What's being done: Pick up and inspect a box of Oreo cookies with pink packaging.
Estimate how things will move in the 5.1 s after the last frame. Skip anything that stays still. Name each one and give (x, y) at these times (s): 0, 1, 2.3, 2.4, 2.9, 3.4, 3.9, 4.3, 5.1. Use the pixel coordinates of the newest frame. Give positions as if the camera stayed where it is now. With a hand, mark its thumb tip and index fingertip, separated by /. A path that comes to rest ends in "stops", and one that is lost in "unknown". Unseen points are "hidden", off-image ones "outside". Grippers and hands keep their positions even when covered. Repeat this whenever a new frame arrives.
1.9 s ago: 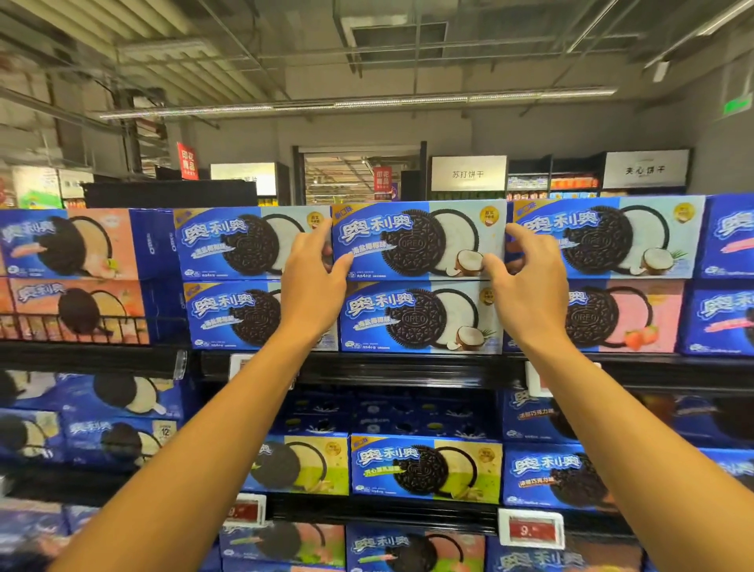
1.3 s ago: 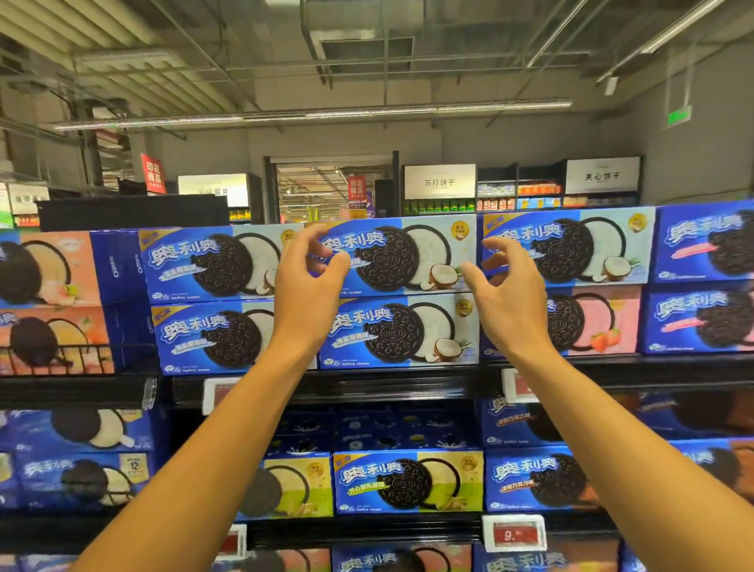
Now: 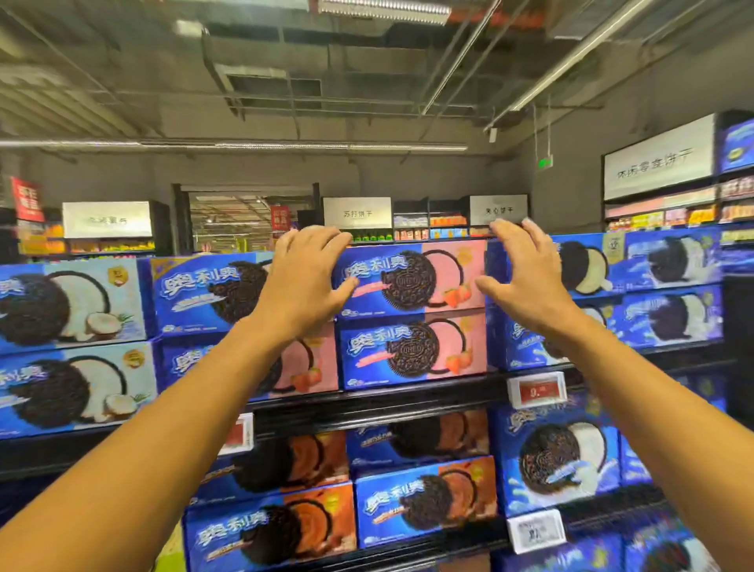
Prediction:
pink strawberry Oreo box: (412, 278) (441, 255) outside outside outside outside outside outside outside
left hand: (355, 283)/(345, 240) (352, 277)/(350, 220) outside/(27, 368) outside outside outside outside outside outside
right hand: (479, 280)/(494, 226) (488, 280)/(511, 211) (290, 402)/(327, 344) (270, 451)/(310, 387) outside outside outside outside outside

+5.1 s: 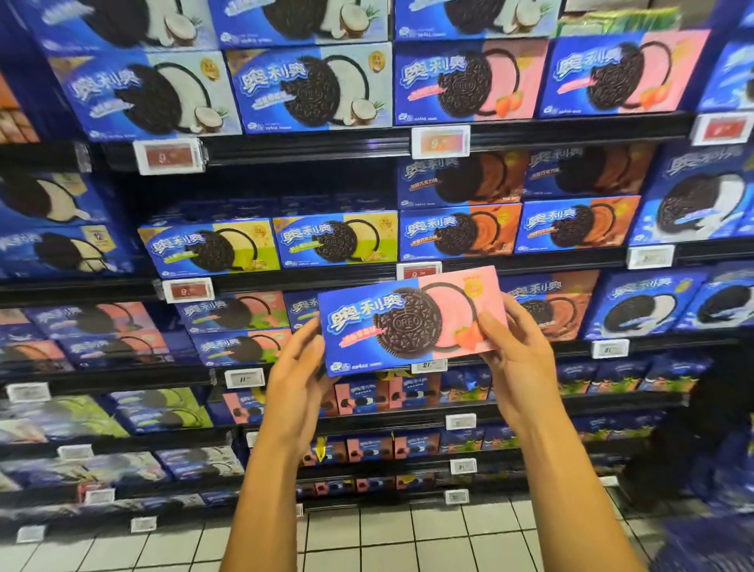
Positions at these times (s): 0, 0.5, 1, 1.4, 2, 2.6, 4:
pink strawberry Oreo box: (413, 321) (378, 305) (368, 307) (367, 308) (361, 310) (368, 300) (377, 256)
left hand: (320, 344)/(323, 322) (328, 342)/(331, 325) (339, 344)/(354, 333) (336, 344)/(352, 333) (330, 336)/(348, 328) (322, 327)/(336, 324) (258, 252)/(308, 267)
right hand: (481, 317)/(487, 295) (447, 301)/(453, 273) (386, 312)/(398, 269) (379, 320)/(389, 275) (360, 352)/(376, 268) (396, 324)/(425, 242) (473, 233)/(451, 257)

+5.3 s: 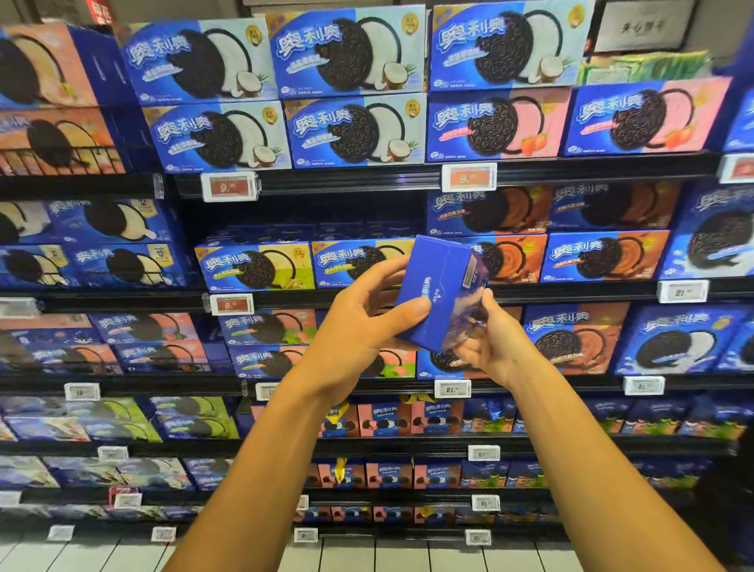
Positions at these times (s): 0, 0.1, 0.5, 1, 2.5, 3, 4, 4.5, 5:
pink strawberry Oreo box: (443, 292) (440, 292) (396, 278) (392, 273) (406, 271) (404, 263) (534, 276) (583, 283) (616, 281)
left hand: (423, 303)/(421, 257) (413, 298)/(408, 257) (316, 290)/(313, 255) (312, 289)/(308, 256) (311, 267)/(335, 271) (310, 250)/(338, 260) (535, 269)/(535, 245) (586, 274)/(576, 249) (563, 267)/(543, 254)
right hand: (479, 286)/(456, 306) (482, 285)/(461, 307) (486, 278)/(476, 284) (487, 276)/(479, 268) (504, 248)/(503, 307) (493, 265)/(480, 284) (561, 313)/(534, 310) (609, 316)/(605, 315) (708, 297)/(670, 294)

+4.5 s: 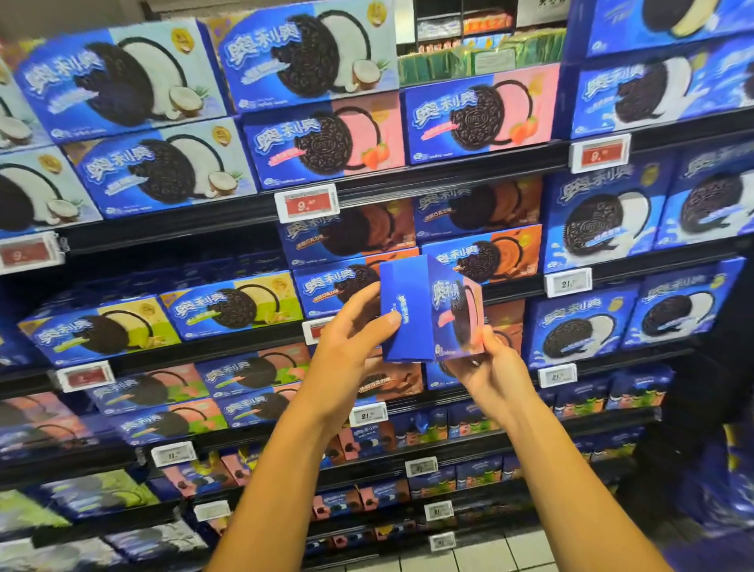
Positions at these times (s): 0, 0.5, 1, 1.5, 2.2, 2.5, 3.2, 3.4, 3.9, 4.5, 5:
pink strawberry Oreo box: (430, 309) (468, 299) (479, 312) (494, 313) (474, 334) (483, 313) (497, 315) (503, 304) (511, 308) (497, 307) (470, 304)
left hand: (398, 316)/(397, 283) (393, 302)/(386, 283) (390, 325)/(397, 312) (400, 326)/(414, 323) (413, 348)/(434, 345) (397, 334)/(415, 329) (434, 331)/(405, 295) (431, 337)/(404, 288) (434, 344)/(418, 297) (520, 325)/(489, 274) (461, 284)/(449, 255)
right hand: (483, 329)/(469, 335) (567, 299)/(532, 300) (578, 296)/(542, 299) (585, 307)/(564, 287) (542, 370)/(534, 303) (563, 335)/(570, 284) (572, 326)/(553, 301) (558, 335)/(575, 293) (557, 345)/(595, 299) (517, 324)/(520, 347) (510, 312)/(492, 329)

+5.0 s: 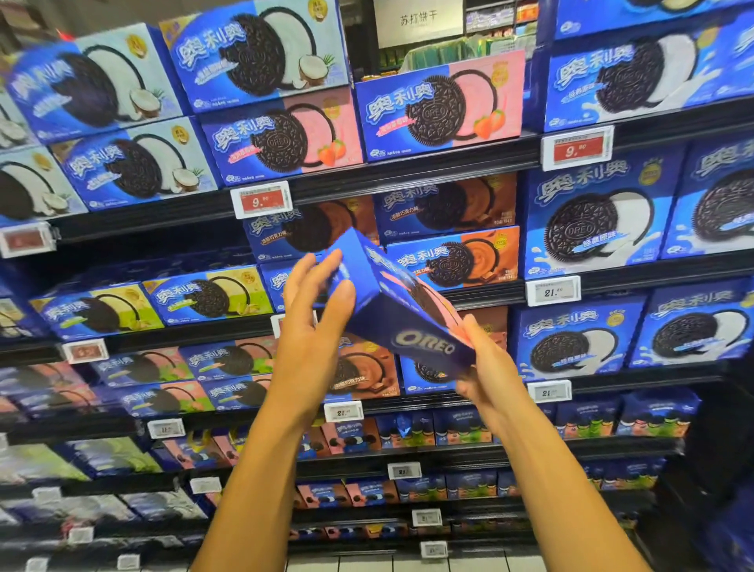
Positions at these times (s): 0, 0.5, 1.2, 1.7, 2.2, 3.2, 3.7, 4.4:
pink strawberry Oreo box: (398, 307) (396, 301) (399, 276) (404, 262) (404, 245) (390, 249) (386, 265) (412, 199)
left hand: (348, 285)/(349, 255) (294, 253)/(302, 273) (297, 282)/(313, 273) (312, 286)/(295, 250) (315, 282)/(286, 234) (330, 295)/(310, 259) (354, 300)/(340, 276) (315, 234)/(301, 190)
right hand: (463, 319)/(445, 335) (488, 296)/(464, 322) (497, 266)/(486, 254) (516, 256)/(510, 232) (495, 280)/(515, 239) (454, 280)/(486, 207) (420, 301)/(460, 199) (516, 220)/(523, 185)

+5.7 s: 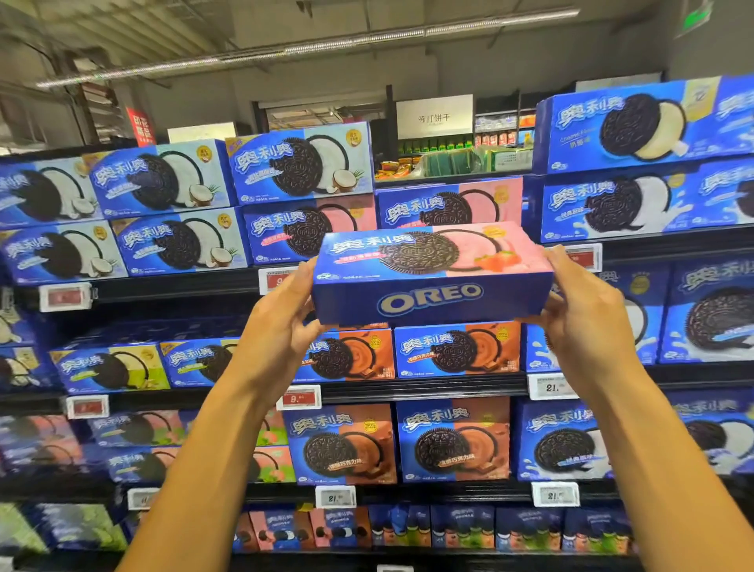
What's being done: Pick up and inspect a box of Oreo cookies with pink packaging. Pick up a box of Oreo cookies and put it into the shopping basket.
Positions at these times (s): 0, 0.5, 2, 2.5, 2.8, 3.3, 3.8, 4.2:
pink strawberry Oreo box: (431, 274) (440, 279) (450, 134) (451, 143) (445, 147) stops
left hand: (315, 261)/(347, 257) (357, 281)/(358, 235) (386, 166)/(376, 125) (394, 175)/(376, 156) (390, 176)/(374, 156) (399, 171)/(387, 158) (454, 157)/(468, 143) (587, 144)/(582, 115)
right hand: (548, 248)/(512, 251) (535, 279)/(505, 287) (509, 151)/(514, 128) (515, 144)/(521, 131) (505, 146)/(513, 139) (502, 146)/(514, 131) (620, 138)/(620, 114) outside

